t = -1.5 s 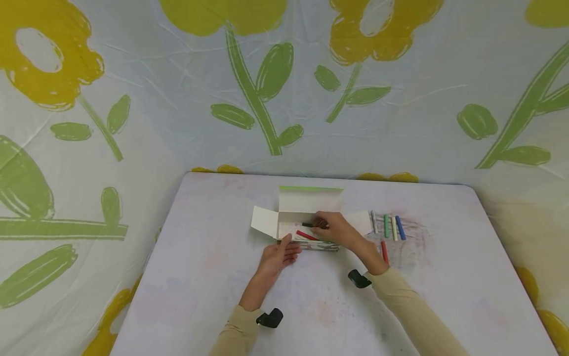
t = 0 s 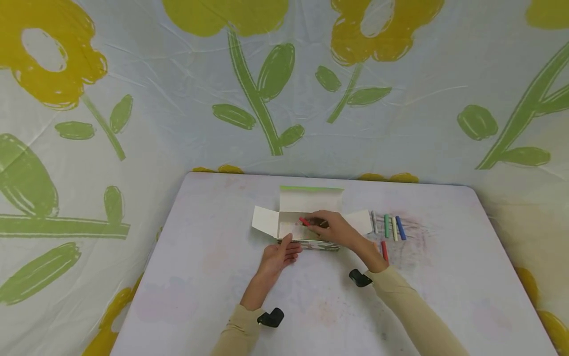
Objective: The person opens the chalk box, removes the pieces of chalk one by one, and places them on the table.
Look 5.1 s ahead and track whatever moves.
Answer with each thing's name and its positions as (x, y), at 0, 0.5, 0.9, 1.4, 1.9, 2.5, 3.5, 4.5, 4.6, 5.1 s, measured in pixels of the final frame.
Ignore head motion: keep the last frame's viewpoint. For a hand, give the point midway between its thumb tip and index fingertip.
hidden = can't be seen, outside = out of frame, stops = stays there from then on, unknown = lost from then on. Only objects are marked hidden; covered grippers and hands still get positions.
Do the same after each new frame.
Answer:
red chalk stick: (307, 223) (324, 216) (341, 214) (369, 213) (392, 222) (397, 238) (395, 253) stops
right hand: (316, 224) (333, 216) (349, 211) (379, 210) (402, 221) (407, 237) (406, 242) (387, 207) (383, 204) (350, 207)

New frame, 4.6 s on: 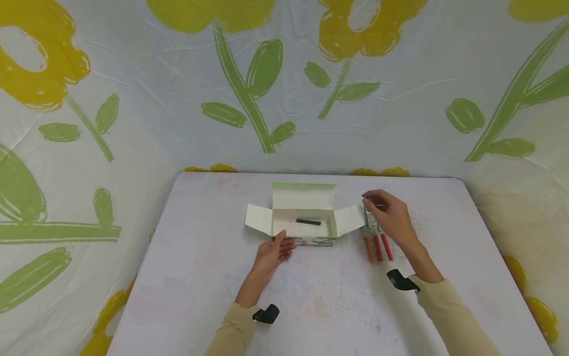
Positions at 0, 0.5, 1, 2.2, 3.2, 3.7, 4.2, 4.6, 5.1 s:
white chalk stick: hidden hidden hidden hidden (302, 230) (318, 219) (336, 213) (358, 209) (378, 216)
right hand: (374, 200) (343, 203) (320, 213) (304, 235) (309, 230) (321, 216) (342, 207) (366, 204) (388, 213)

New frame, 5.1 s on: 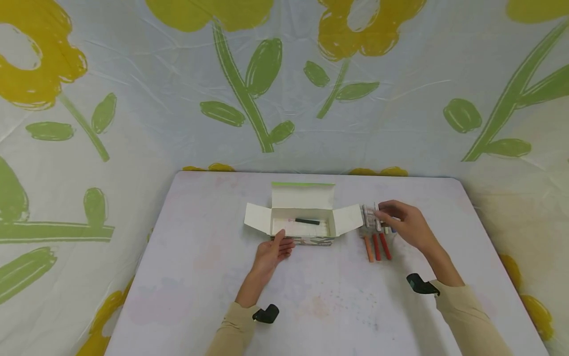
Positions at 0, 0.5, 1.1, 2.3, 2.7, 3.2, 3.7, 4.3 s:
white chalk stick: (377, 216) (391, 231) (396, 246) stops
right hand: (387, 212) (401, 225) (403, 240) (397, 210) (380, 198) (352, 195) (327, 207) (321, 224)

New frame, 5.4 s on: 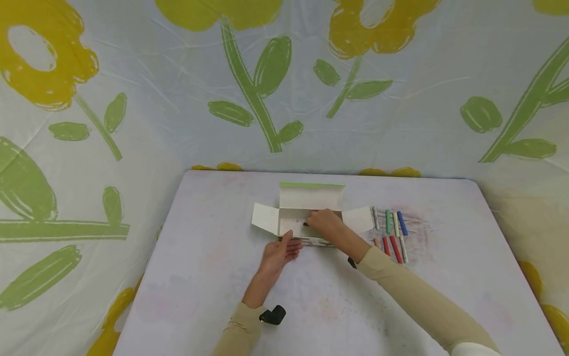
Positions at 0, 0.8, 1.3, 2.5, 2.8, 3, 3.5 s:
black chalk stick: (311, 224) (320, 217) (334, 210) (394, 211) (403, 220) (408, 227) (414, 243)
right hand: (326, 225) (332, 222) (343, 215) (405, 215) (414, 224) (418, 230) (424, 246)

